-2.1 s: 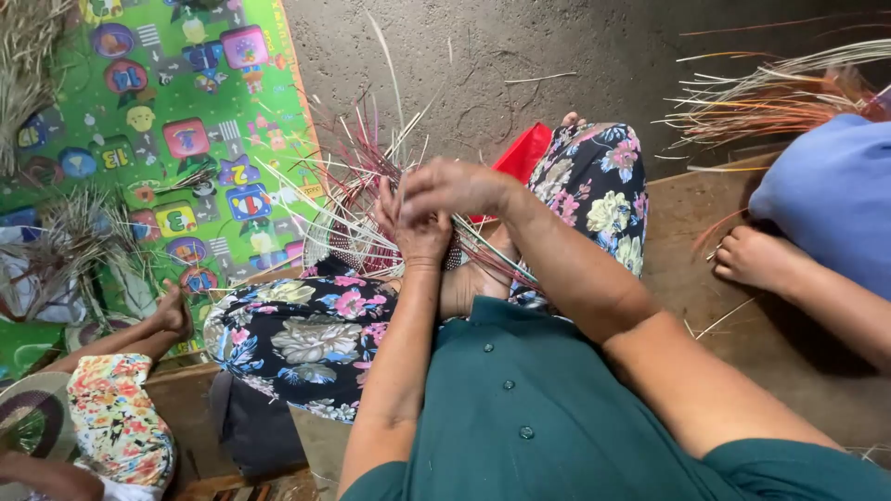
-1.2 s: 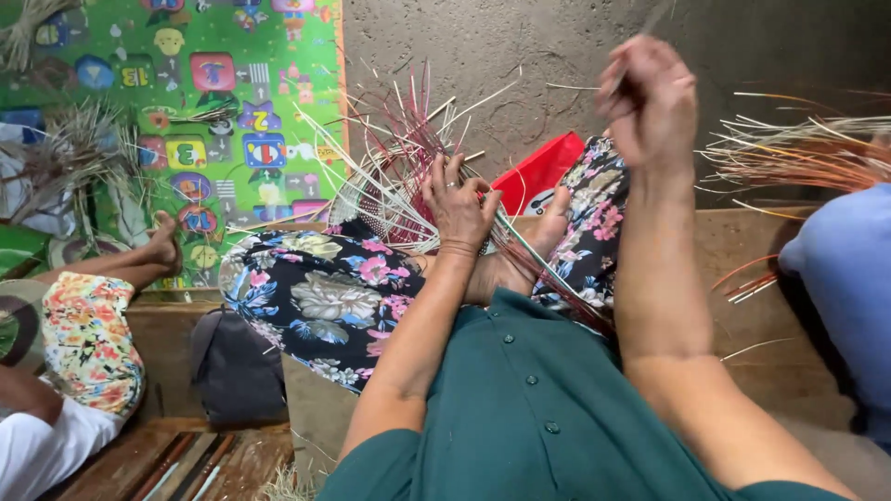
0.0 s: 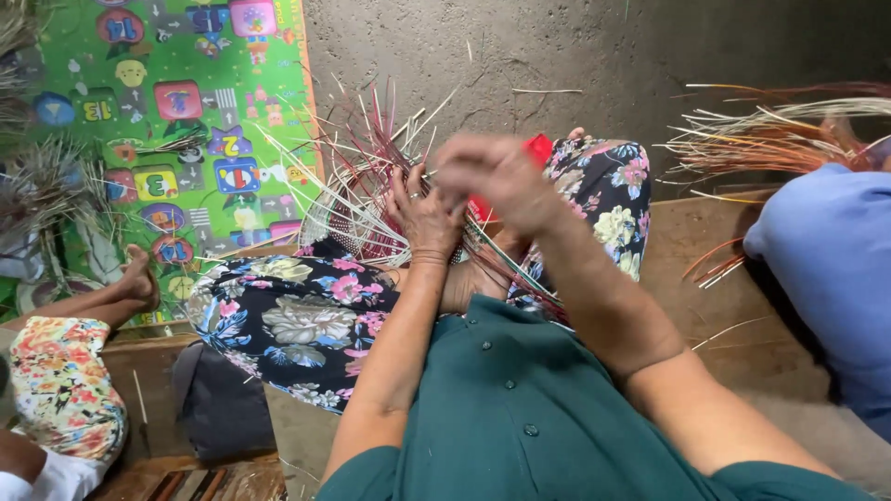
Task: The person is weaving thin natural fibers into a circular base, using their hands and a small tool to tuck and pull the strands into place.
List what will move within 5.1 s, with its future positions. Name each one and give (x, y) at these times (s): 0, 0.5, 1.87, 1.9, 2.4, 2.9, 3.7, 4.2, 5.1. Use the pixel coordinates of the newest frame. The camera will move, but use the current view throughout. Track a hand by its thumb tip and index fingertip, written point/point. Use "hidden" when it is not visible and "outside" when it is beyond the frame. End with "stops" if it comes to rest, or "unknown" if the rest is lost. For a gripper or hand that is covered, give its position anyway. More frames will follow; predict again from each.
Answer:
thin pale fiber strand: (457, 133) (474, 123) (560, 81) (561, 53) (406, 194) (483, 259) hidden hidden hidden
left hand: (471, 204)/(446, 195) (431, 192)/(425, 191) (414, 174)/(414, 172) (416, 171)/(422, 176) (422, 232)/(422, 231) (424, 232)/(419, 234) (200, 362)/(199, 358) (351, 214)/(355, 204) (427, 217)/(421, 203)
right hand: (433, 176)/(431, 176) (452, 187)/(456, 193) (540, 97)/(529, 90) (547, 86)/(539, 72) (451, 190)/(449, 190) (451, 196)/(450, 198) (450, 196)/(448, 197) (446, 216)/(436, 191) (398, 118)/(394, 114)

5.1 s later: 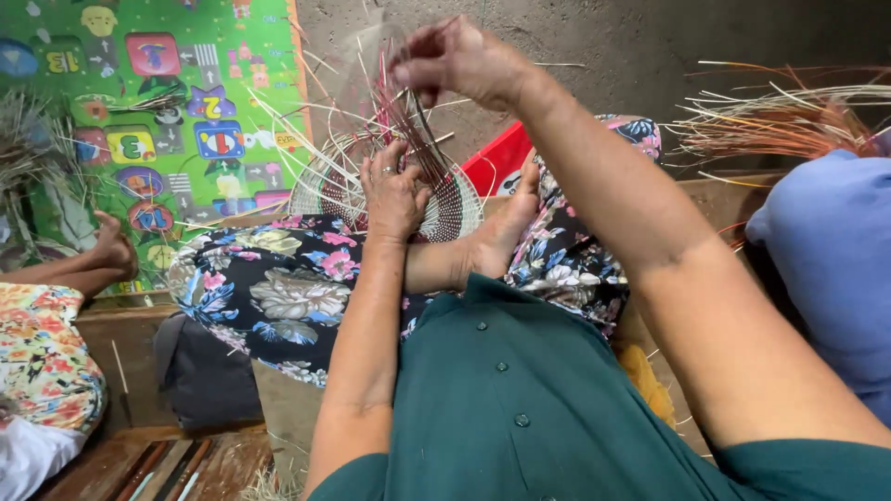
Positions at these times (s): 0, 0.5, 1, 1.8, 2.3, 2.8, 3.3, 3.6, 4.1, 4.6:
right hand: (398, 80)/(394, 75) (428, 187)/(441, 181) (433, 192)/(443, 186) (427, 179)/(442, 176) (442, 187)/(445, 183) (446, 191)/(439, 181) (442, 194)/(439, 185) (432, 185)/(440, 178) (428, 176)/(424, 169) (434, 194)/(433, 182)

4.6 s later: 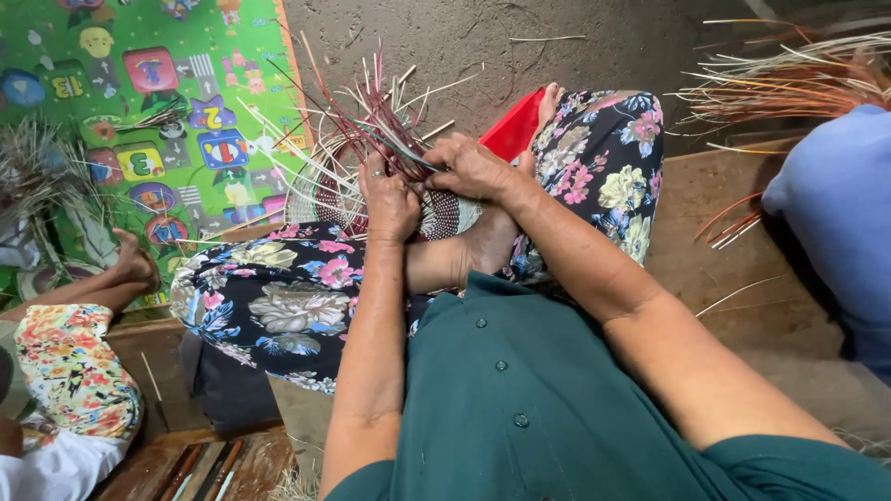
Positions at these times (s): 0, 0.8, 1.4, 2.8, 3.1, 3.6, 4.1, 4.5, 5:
right hand: (430, 188)/(429, 177) (429, 185)/(430, 173) (438, 183)/(440, 176) (443, 181)/(439, 172) (432, 167)/(437, 159) (428, 158)/(431, 155) (448, 168)/(443, 164) (444, 177)/(444, 169) (438, 167)/(446, 164)

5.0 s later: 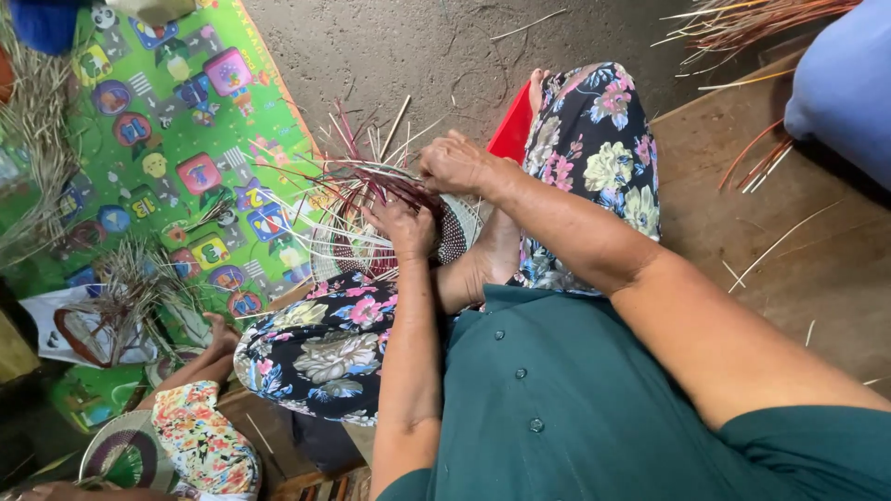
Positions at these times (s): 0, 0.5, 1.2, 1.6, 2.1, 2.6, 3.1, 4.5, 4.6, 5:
round woven fiber base with loose strands: (394, 234) (397, 234) (394, 233) (394, 232) (393, 234) (378, 236) (375, 243) (388, 247) stops
left hand: (425, 205)/(414, 199) (427, 203)/(414, 194) (428, 203)/(411, 197) (427, 199)/(411, 198) (431, 193)/(414, 198) (433, 183)/(415, 184) (406, 178)/(398, 179) (192, 115)/(150, 124) (335, 134)/(337, 119) (418, 172)/(408, 176)
right hand: (429, 189)/(436, 184) (434, 191)/(438, 185) (414, 173)/(414, 177) (433, 189)/(432, 187) (421, 172)/(418, 175) (424, 191)/(424, 186) (430, 206)/(405, 152) (788, 329)/(770, 347) (760, 266)/(719, 273) (438, 180)/(437, 177)

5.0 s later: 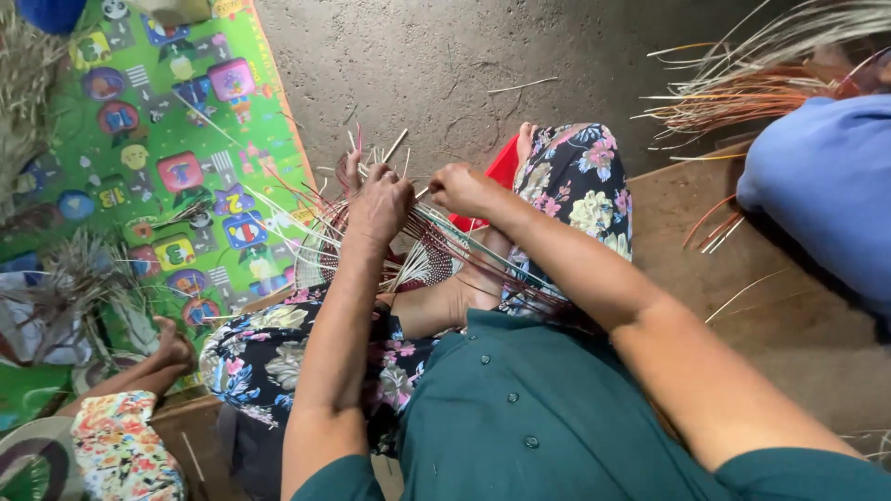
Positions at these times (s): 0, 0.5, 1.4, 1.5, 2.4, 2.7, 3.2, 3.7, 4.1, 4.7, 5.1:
thin pale fiber strand: hidden hidden hidden hidden (464, 211) (528, 83) (369, 119) (373, 133) (377, 145) hidden hidden
left hand: (416, 190)/(405, 192) (430, 196)/(414, 184) (432, 213)/(422, 209) (433, 212)/(424, 209) (413, 204)/(404, 201) (440, 212)/(431, 216) (424, 200)/(403, 211) (442, 212)/(428, 208) (417, 204)/(411, 209) (435, 210)/(428, 210) (422, 207)/(411, 209)
right hand: (434, 200)/(432, 198) (418, 181)/(411, 179) (424, 204)/(432, 207) (427, 195)/(427, 196) (426, 173)/(429, 180) (486, 63)/(479, 65) (426, 203)/(438, 207) (465, 90)/(462, 89) (435, 195)/(439, 208) (454, 106)/(452, 101) (425, 198)/(439, 208)

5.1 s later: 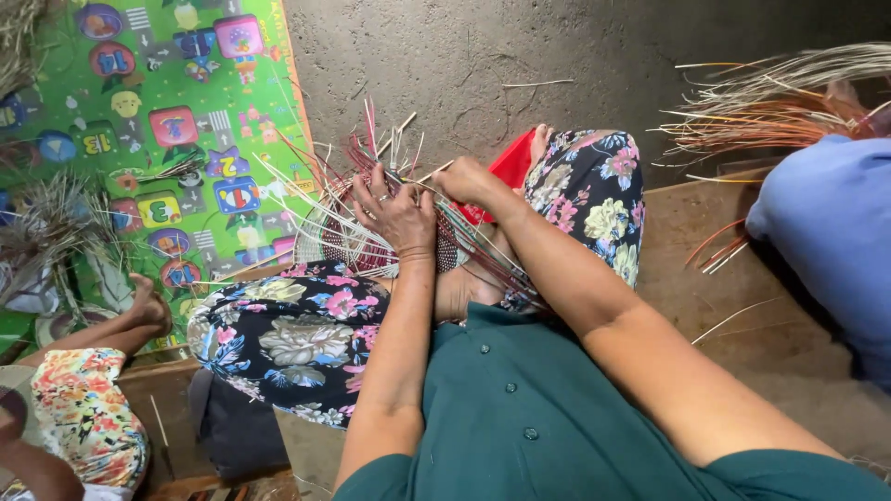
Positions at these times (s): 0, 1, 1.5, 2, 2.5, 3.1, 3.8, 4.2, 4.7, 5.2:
thin pale fiber strand: hidden (433, 299) (462, 339) (461, 339) (466, 342) (450, 335) (390, 89) (396, 79) hidden hidden
left hand: (431, 194)/(419, 195) (423, 234)/(419, 232) (419, 230)/(420, 227) (418, 230)/(421, 227) (420, 231)/(426, 226) (409, 222)/(411, 227) (408, 232)/(413, 224) (425, 230)/(420, 229) (390, 309)/(386, 304) (341, 429)/(325, 414)
right hand: (433, 185)/(446, 197) (442, 186)/(439, 186) (440, 209)/(427, 192) (438, 218)/(420, 187) (441, 224)/(426, 190) (435, 217)/(421, 190) (429, 219)/(421, 204) (432, 214)/(419, 193) (439, 190)/(437, 186) (437, 196)/(439, 201)

